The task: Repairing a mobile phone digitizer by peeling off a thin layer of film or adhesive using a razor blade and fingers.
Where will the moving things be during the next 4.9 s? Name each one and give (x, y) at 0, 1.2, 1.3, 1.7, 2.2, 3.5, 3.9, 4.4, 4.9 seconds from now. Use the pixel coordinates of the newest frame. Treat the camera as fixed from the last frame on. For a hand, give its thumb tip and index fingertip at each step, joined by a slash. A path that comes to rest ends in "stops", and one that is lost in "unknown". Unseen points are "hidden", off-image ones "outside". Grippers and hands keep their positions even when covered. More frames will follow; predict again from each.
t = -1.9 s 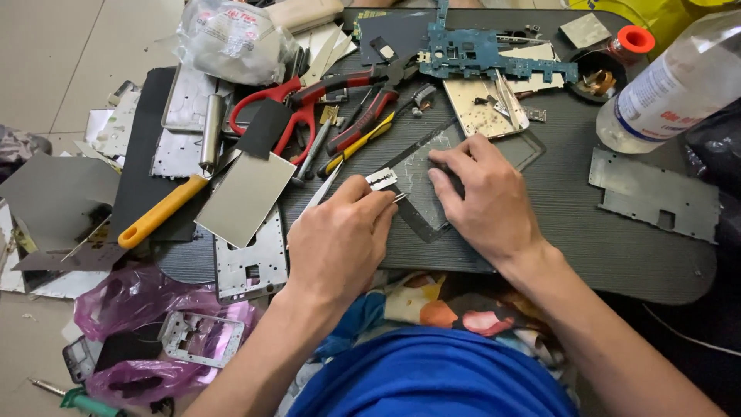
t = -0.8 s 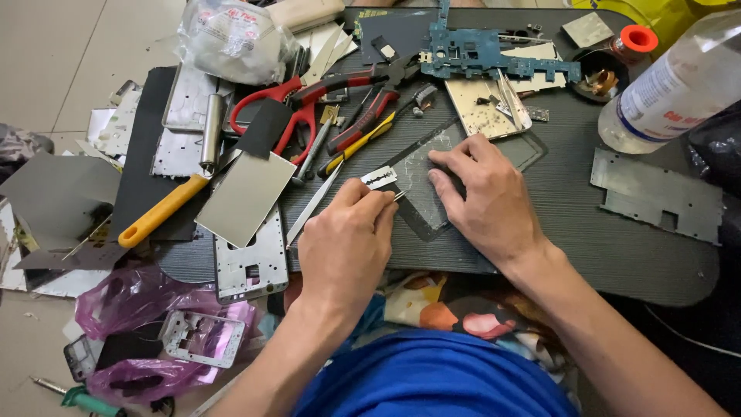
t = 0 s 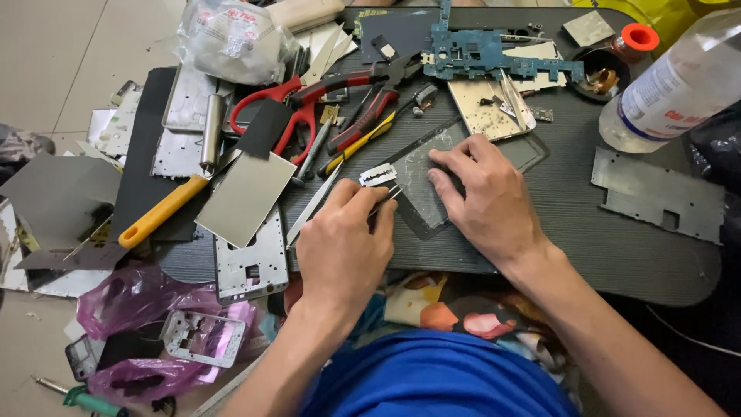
metal tweezers: (382, 200) (378, 200) (380, 200) (379, 200) (362, 196) (368, 198) (374, 205) (379, 208) (370, 206)
right hand: (433, 172)/(431, 158) (434, 171)/(433, 157) (434, 171)/(432, 157) (435, 172)/(432, 158) (436, 172)/(428, 164) (425, 197)/(423, 188) (445, 188)/(432, 176) (446, 187)/(431, 173) (433, 188)/(427, 176)

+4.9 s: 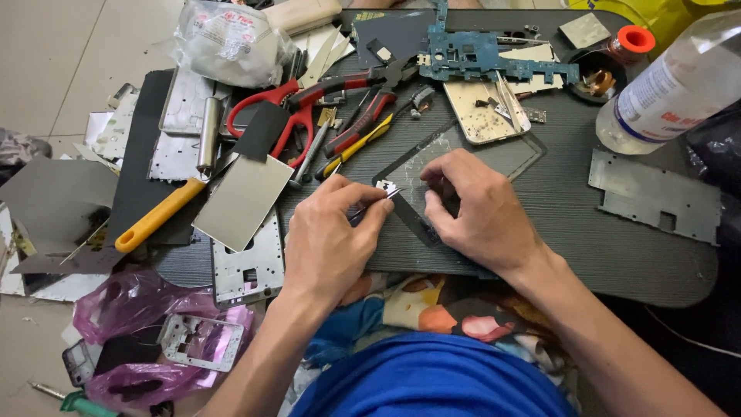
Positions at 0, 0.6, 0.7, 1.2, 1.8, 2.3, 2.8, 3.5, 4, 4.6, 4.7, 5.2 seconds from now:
metal tweezers: (366, 208) (372, 211) (369, 211) (372, 205) (348, 148) (353, 136) stops
double-edge razor blade: (384, 190) (384, 190) (384, 190) (384, 190) (384, 190) (384, 190) hidden hidden (398, 195) (401, 187) stops
left hand: (388, 207)/(386, 202) (393, 211)/(393, 204) (391, 210)/(391, 203) (398, 198)/(392, 187) (350, 171)/(371, 159) (383, 177)/(376, 155) (383, 181)/(375, 159) (385, 166)/(386, 159) (390, 192)/(390, 186) stops
right hand: (430, 190)/(423, 177) (439, 190)/(426, 180) (438, 190)/(426, 178) (423, 183)/(423, 180) (425, 170)/(431, 171) (416, 185)/(419, 181) (412, 200)/(414, 191) (431, 182)/(428, 174) (430, 190)/(424, 166) (420, 189)/(421, 166) stops

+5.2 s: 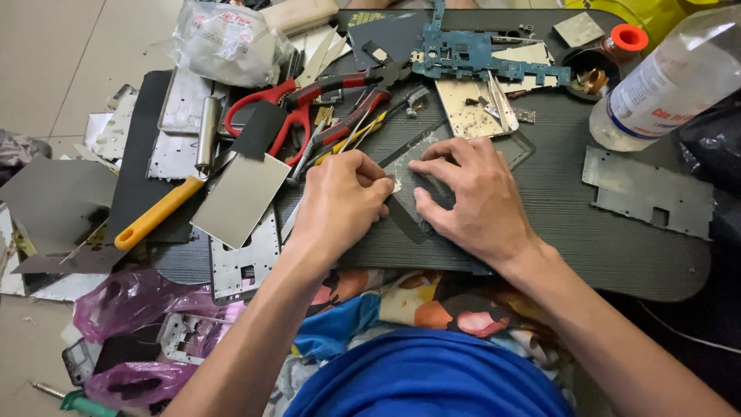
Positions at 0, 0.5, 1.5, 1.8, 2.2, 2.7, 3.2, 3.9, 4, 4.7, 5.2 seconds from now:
double-edge razor blade: (394, 185) (394, 178) (394, 165) hidden hidden hidden (394, 162) stops
left hand: (384, 187)/(384, 188) (380, 167)/(383, 164) (377, 161)/(387, 170) (382, 164)/(387, 168) (389, 164)/(391, 164) (390, 163)/(394, 161) (381, 160)/(383, 167) (386, 161)/(388, 161) (387, 161)/(387, 163) (374, 158)/(365, 161) (387, 159)/(379, 167)

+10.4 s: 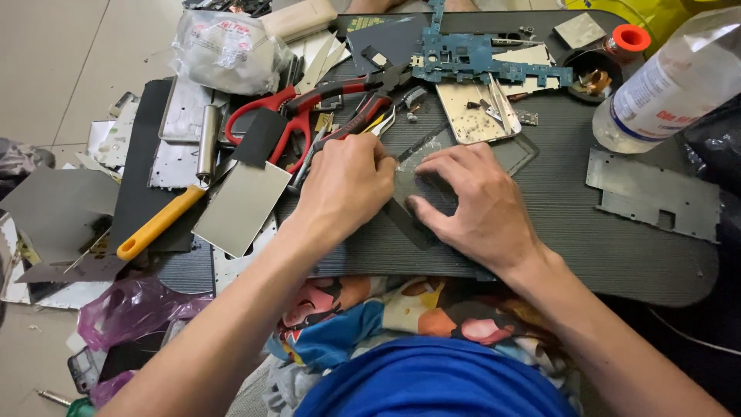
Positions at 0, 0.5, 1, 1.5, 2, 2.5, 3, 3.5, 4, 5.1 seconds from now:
left hand: (386, 162)/(380, 172) (389, 160)/(386, 168) (390, 158)/(378, 162) (396, 166)/(389, 164) (403, 169)/(394, 168) (384, 158)/(378, 158) (383, 173)/(374, 174) stops
right hand: (416, 200)/(418, 170) (410, 199)/(424, 180) (407, 196)/(428, 188) (411, 201)/(431, 191) (422, 189)/(429, 175) (420, 175)/(405, 159) (418, 179)/(404, 171) (416, 179)/(410, 172) (418, 171)/(420, 162) (411, 156)/(422, 166)

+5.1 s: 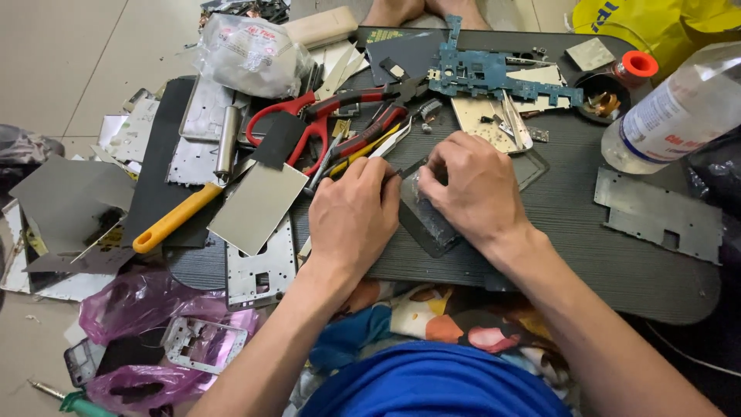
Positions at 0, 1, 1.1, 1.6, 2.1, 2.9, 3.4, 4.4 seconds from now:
left hand: (397, 180)/(388, 180) (396, 181)/(388, 179) (396, 180)/(388, 178) (394, 164)/(386, 166) (402, 169)/(394, 174) (410, 170)/(407, 174) stops
right hand: (425, 164)/(435, 174) (493, 125)/(496, 132) (494, 129)/(496, 132) (438, 181)/(447, 167) (435, 188)/(440, 174) stops

